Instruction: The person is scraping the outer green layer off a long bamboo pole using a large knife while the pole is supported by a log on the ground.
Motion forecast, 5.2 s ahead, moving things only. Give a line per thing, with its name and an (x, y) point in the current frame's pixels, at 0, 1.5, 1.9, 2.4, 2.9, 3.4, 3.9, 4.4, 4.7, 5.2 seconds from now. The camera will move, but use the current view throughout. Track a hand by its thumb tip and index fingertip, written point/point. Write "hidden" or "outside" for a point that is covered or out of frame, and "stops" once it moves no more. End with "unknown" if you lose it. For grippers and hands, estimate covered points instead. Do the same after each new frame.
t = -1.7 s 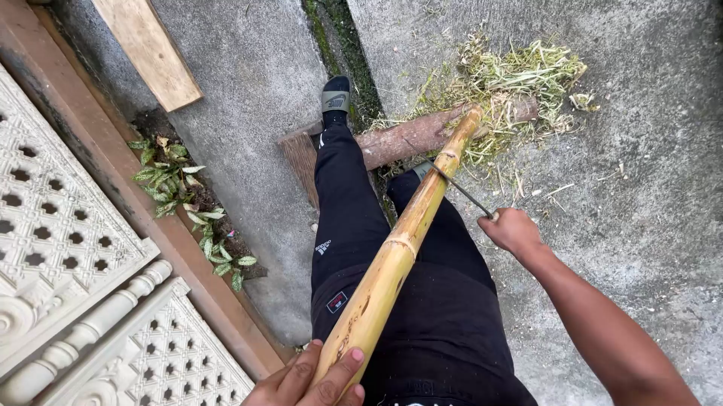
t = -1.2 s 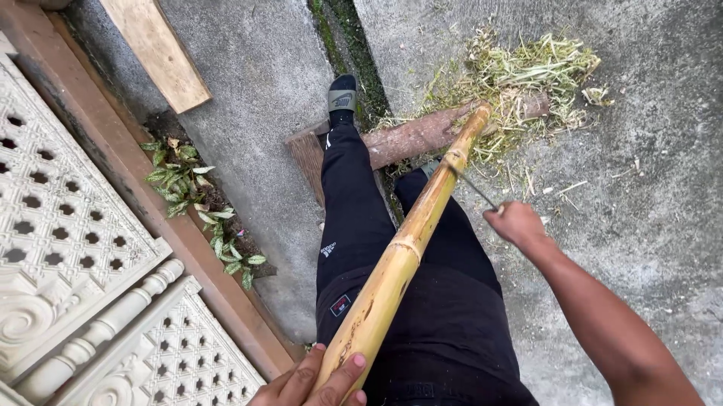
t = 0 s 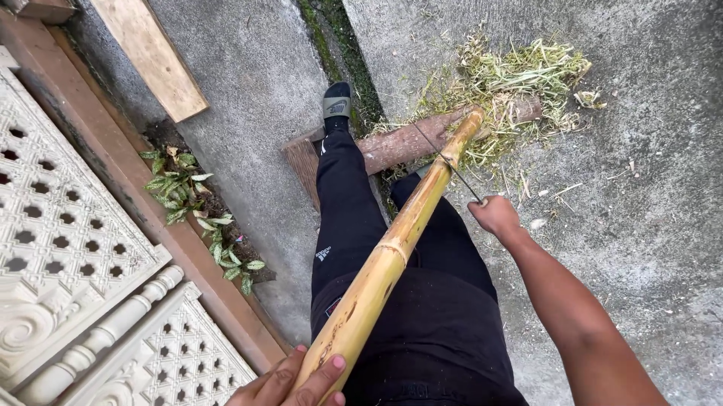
yellow scraped bamboo pole: (392, 251) (390, 248) (393, 248) (398, 245) (397, 244) (399, 250) (410, 247) (411, 249) (411, 248) (413, 227)
large dark knife: (471, 193) (474, 216) (460, 237) (459, 242) (449, 263) (460, 249) (474, 245) stops
left hand: (338, 390)/(336, 355) (344, 380)/(341, 348) (344, 376)/(343, 345) (350, 380)/(350, 348) (357, 375)/(360, 363) (359, 376)/(361, 344) (370, 391)/(372, 373) (371, 288)/(373, 253) (415, 277)/(418, 264) (412, 294)/(390, 223)
right hand: (471, 205)/(482, 215) (471, 237)/(481, 242) (460, 252)/(471, 260) (457, 261)/(470, 268) (452, 272)/(465, 276) (457, 267)/(468, 275) (473, 253)/(486, 261) (477, 262)/(489, 269) (481, 261)/(488, 257) (470, 253)/(479, 262)

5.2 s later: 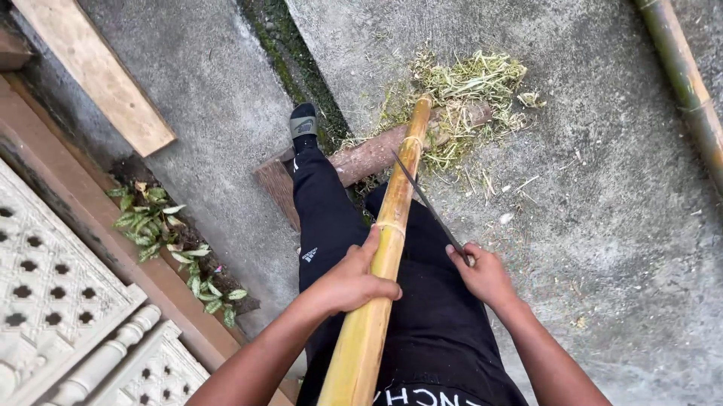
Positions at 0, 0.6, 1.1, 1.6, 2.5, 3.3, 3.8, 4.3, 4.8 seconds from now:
yellow scraped bamboo pole: (391, 228) (367, 237) (371, 236) (359, 246) stops
large dark knife: (454, 242) (433, 253) (406, 271) (416, 233) (390, 261) (395, 258) (403, 243) (404, 245) (402, 238)
left hand: (398, 291)/(370, 228) (356, 302)/(347, 244) (361, 304)/(353, 239) (342, 311)/(348, 250) (332, 301)/(344, 246) (339, 305)/(350, 252) (339, 307)/(352, 251) (338, 301)/(351, 250) (338, 301)/(350, 250)
right hand: (449, 250)/(459, 258) (430, 259)/(435, 265) (410, 280)/(415, 279) (415, 247)/(419, 249) (398, 269)/(400, 263) (403, 259)/(407, 260) (405, 249)/(410, 247) (405, 253)/(409, 254) (404, 244)/(409, 244)

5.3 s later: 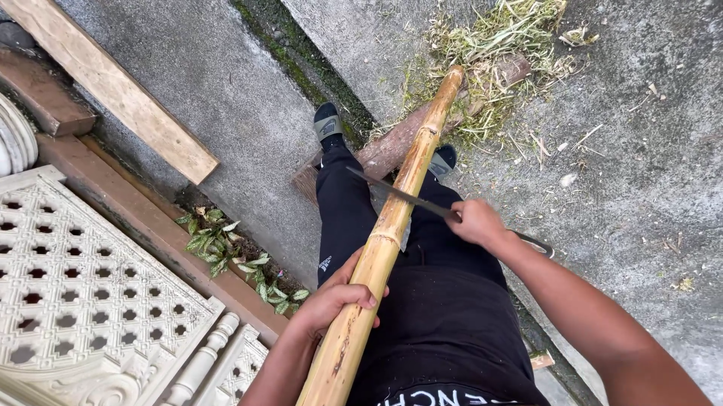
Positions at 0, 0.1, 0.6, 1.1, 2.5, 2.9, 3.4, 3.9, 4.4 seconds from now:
large dark knife: (443, 211) (451, 185) (458, 172) (461, 168) (457, 176) (463, 177) (445, 200) (462, 183) (457, 195)
left hand: (367, 301)/(380, 244) (366, 300)/(379, 246) (362, 302)/(373, 247) (365, 309)/(374, 249) (365, 311)/(370, 247) (361, 311)/(370, 249) (353, 307)/(362, 251) stops
right hand: (450, 214)/(456, 214) (456, 199)/(462, 203) (463, 186)/(469, 190) (465, 185)/(473, 187) (464, 189)/(473, 194) (470, 189)/(476, 193) (450, 210)/(458, 210) (467, 194)/(474, 198) (461, 204)/(470, 207)

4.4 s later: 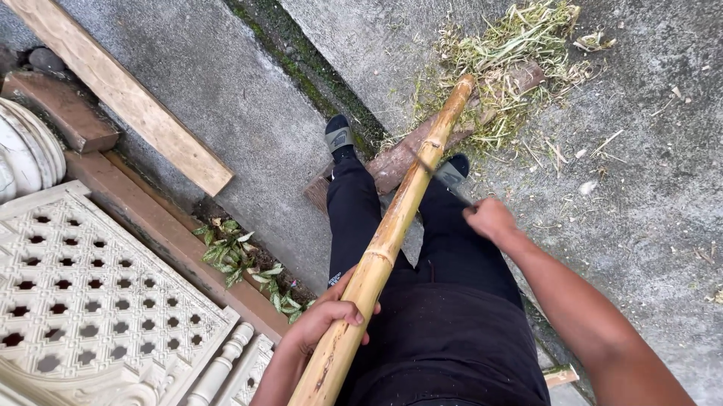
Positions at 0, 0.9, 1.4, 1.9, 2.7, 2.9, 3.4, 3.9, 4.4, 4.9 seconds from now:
yellow scraped bamboo pole: (380, 256) (378, 250) (378, 255) (389, 253) (386, 251) (385, 246) (395, 246) (394, 236) (371, 225) (360, 218)
large dark knife: (461, 198) (435, 241) (433, 259) (442, 263) (458, 214) (448, 241) (457, 226) (453, 232) (406, 255) (397, 242)
left hand: (353, 317)/(367, 262) (353, 315)/(370, 261) (358, 311)/(373, 256) (373, 313)/(385, 264) (374, 316)/(379, 255) (374, 308)/(375, 247) (382, 309)/(381, 251) (376, 280)/(375, 229) (348, 271)/(370, 223) (330, 263)/(357, 220)
right hand: (465, 207)/(475, 210) (446, 241)/(451, 240) (443, 265)/(450, 264) (453, 268)/(456, 263) (460, 230)/(470, 230) (452, 246)/(463, 245) (461, 237)/(470, 235) (455, 244)/(463, 249) (402, 261)/(408, 262) (396, 254)/(406, 256)

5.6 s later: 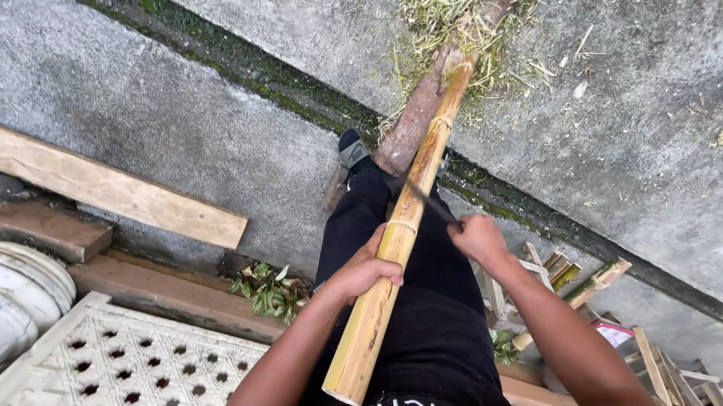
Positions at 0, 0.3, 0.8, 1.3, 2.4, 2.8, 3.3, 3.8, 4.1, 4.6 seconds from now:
yellow scraped bamboo pole: (402, 226) (398, 227) (397, 229) (398, 229) (391, 238) (385, 230) (388, 237) (391, 238) (396, 254) (394, 249)
large dark knife: (446, 217) (448, 213) (440, 235) (453, 205) (449, 204) (430, 239) (443, 209) (437, 235) (453, 207) (434, 237)
left hand: (397, 277)/(392, 219) (391, 280)/(393, 221) (393, 280)/(384, 223) (390, 284)/(385, 229) (381, 293)/(375, 234) (371, 292)/(369, 231) (384, 303)/(373, 237) (387, 301)/(372, 234) (409, 270)/(386, 255) (409, 266)/(395, 256)
right hand: (453, 224)/(461, 225) (455, 226)/(460, 227) (445, 240)/(453, 236) (456, 224)/(466, 227) (455, 219)/(459, 219) (440, 237)/(446, 234) (447, 226)/(460, 230) (454, 232)/(460, 230) (463, 216)/(473, 221) (446, 238)/(455, 235)

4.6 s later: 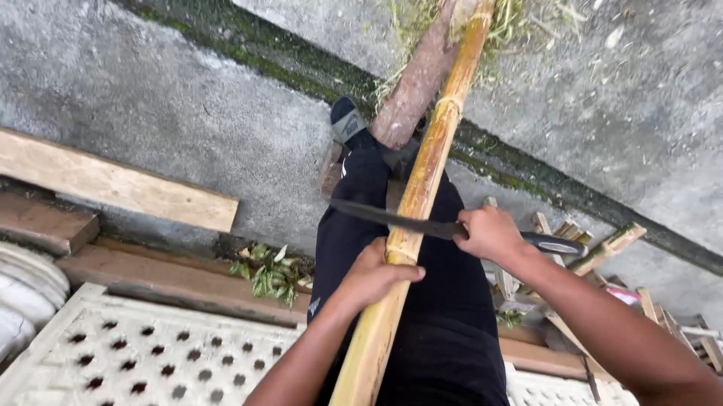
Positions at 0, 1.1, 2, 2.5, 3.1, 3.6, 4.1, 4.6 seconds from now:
yellow scraped bamboo pole: (403, 250) (402, 257) (400, 260) (398, 261) (397, 263) (398, 262) (399, 265) (401, 257)
large dark knife: (444, 230) (460, 205) (475, 155) (461, 192) (479, 156) (464, 169) (484, 141) (466, 167)
left hand: (420, 272)/(404, 255) (412, 284)/(398, 264) (408, 290)/(395, 267) (407, 290)/(396, 266) (406, 293)/(394, 269) (407, 293)/(390, 264) (407, 290)/(393, 264) (409, 289)/(396, 260)
right hand: (458, 233)/(466, 229) (470, 204)/(481, 204) (481, 169)/(493, 170) (475, 192)/(475, 187) (486, 169)/(496, 168) (478, 173)/(486, 172) (490, 151)/(500, 151) (475, 179)/(482, 178)

